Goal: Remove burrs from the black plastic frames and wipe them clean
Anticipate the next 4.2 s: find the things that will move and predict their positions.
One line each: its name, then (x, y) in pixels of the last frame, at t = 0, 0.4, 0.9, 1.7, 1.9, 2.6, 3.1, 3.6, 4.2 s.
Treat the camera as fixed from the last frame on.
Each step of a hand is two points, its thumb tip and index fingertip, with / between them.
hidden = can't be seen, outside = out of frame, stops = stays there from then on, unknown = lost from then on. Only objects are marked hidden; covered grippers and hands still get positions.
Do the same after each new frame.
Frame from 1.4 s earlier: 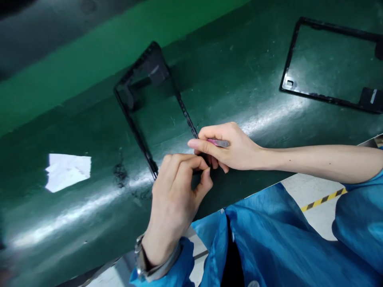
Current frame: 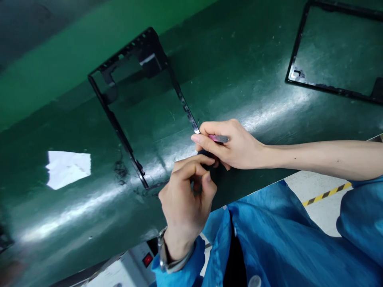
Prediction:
black plastic frame: (152, 114) (145, 108) (143, 108) (153, 96) (154, 96) (152, 101) (129, 93) (150, 99) (135, 101)
left hand: (206, 170)/(207, 176) (201, 170)/(201, 170) (200, 175)/(206, 175) (186, 177)/(201, 168) (174, 175)/(184, 172) (199, 170)/(204, 167) (205, 166)/(210, 163) (196, 161)/(202, 162) (206, 163)/(211, 167)

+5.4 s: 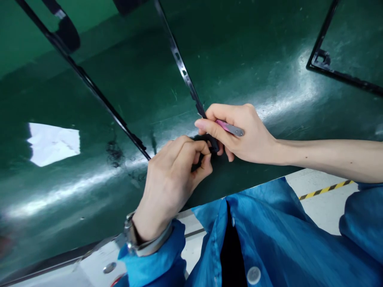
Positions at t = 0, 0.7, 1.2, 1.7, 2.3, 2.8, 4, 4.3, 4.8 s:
black plastic frame: (127, 57) (126, 61) (146, 69) (147, 72) (154, 72) (134, 81) (137, 77) stops
left hand: (202, 152)/(207, 158) (209, 150)/(212, 153) (206, 149)/(209, 150) (205, 148)/(213, 152) (205, 151)/(205, 151) (208, 151)/(214, 158) (199, 151)/(208, 160) (190, 150)/(195, 155) (206, 154)/(213, 155)
right hand: (180, 122)/(211, 139) (180, 123)/(211, 137) (180, 119)/(208, 133) (181, 118)/(210, 134) (175, 109)/(207, 132) (176, 121)/(211, 136) (174, 124)/(206, 136) (174, 118)/(207, 134) (175, 124)/(210, 136)

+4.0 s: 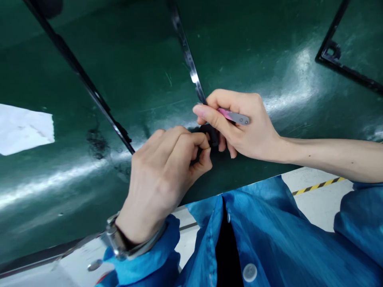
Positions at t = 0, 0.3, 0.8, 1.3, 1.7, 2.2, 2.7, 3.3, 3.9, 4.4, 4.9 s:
black plastic frame: (126, 49) (126, 52) (123, 52) (124, 53) (122, 55) (121, 55) (106, 53) (116, 42) (113, 50) (106, 48) (105, 53)
left hand: (196, 144)/(206, 155) (187, 144)/(193, 149) (204, 148)/(212, 150) (197, 146)/(202, 155) (190, 145)/(196, 154) (183, 149)/(186, 153) (200, 146)/(211, 150) (178, 153)/(189, 156) (199, 151)/(208, 152) (193, 151)/(199, 154) (198, 150)/(206, 157)
right hand: (171, 111)/(205, 128) (171, 104)/(207, 126) (171, 111)/(210, 129) (172, 113)/(207, 130) (172, 101)/(207, 128) (173, 105)/(206, 128) (183, 114)/(208, 130) (179, 111)/(210, 128) (178, 110)/(209, 130) (178, 109)/(208, 129) (179, 114)/(209, 132)

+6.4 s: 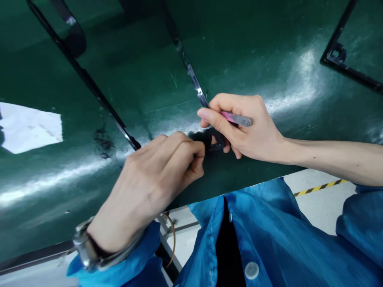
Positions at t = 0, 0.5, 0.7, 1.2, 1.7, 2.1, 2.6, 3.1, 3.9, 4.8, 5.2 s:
black plastic frame: (132, 62) (162, 102) (171, 96) (185, 117) (178, 116) (168, 114) (159, 120) (153, 128) (151, 134) stops
pink and silver tweezers: (227, 116) (231, 137) (238, 148) (163, 148) (148, 139) (191, 149) (209, 167) (181, 171) (179, 176) (187, 177) (186, 176)
left hand: (193, 155)/(202, 162) (168, 163)/(145, 158) (177, 156)/(141, 153) (163, 167)/(145, 161) (154, 172)/(148, 168) (164, 181)/(155, 184) (208, 183)/(175, 171) (193, 189)/(156, 175) (193, 193)/(160, 178) (190, 192)/(161, 179) (187, 193)/(157, 179)
right hand: (177, 112)/(207, 131) (199, 146)/(227, 151) (226, 149)/(235, 162) (171, 160)/(151, 154) (149, 141)/(133, 139) (185, 156)/(187, 156) (200, 170)/(205, 168) (163, 178)/(189, 176) (167, 187)/(187, 183) (179, 185)/(189, 181) (178, 183)/(189, 179)

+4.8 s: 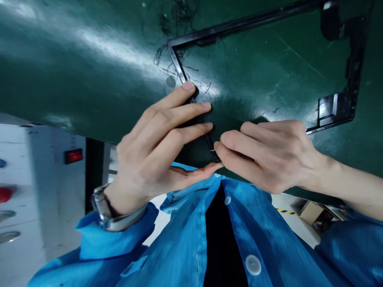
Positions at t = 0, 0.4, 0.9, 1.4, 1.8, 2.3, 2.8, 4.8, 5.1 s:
black plastic frame: (271, 78) (271, 77) (271, 78) (272, 78) (272, 78) (275, 79) (284, 33) hidden hidden
pink and silver tweezers: (238, 147) (238, 145) (239, 148) (240, 144) (239, 145) (239, 140) (348, 171) (376, 155) (364, 153)
left hand: (221, 161)/(218, 130) (219, 161)/(214, 126) (221, 161)/(216, 133) (220, 160)/(218, 135) (223, 161)/(214, 132) (219, 162)/(219, 127) (236, 137)/(247, 140) unknown
right hand: (232, 150)/(230, 151) (233, 148)/(231, 149) (228, 141)/(230, 150) (235, 143)/(228, 145) (232, 142)/(227, 146) (225, 135)/(223, 141) (306, 157)/(323, 178) outside/(339, 154) outside/(331, 156)

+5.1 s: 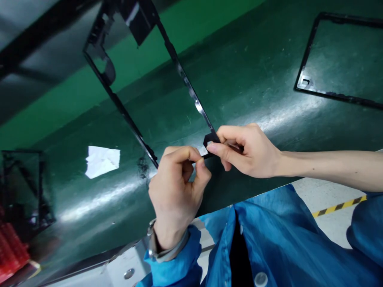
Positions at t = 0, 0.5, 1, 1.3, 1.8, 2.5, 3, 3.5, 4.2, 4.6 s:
black plastic frame: (151, 92) (147, 90) (122, 78) (135, 88) (133, 93) (150, 97) (165, 106) (135, 105) (138, 107) (139, 108)
pink and silver tweezers: (233, 147) (233, 144) (232, 143) (232, 145) (231, 146) (231, 144) (229, 141) (235, 135) (238, 137) (238, 136)
left hand: (197, 157)/(199, 162) (203, 161)/(204, 150) (189, 159)/(194, 161) (181, 162)/(186, 167) (190, 165)/(198, 165) (179, 170)/(181, 166) (205, 157)/(207, 157) (211, 154)/(209, 157) stops
right hand: (196, 157)/(228, 160) (195, 151)/(227, 156) (194, 150)/(228, 156) (194, 147)/(228, 155) (196, 150)/(228, 158) (198, 147)/(229, 154) (200, 146)/(229, 153) (202, 132)/(220, 145) stops

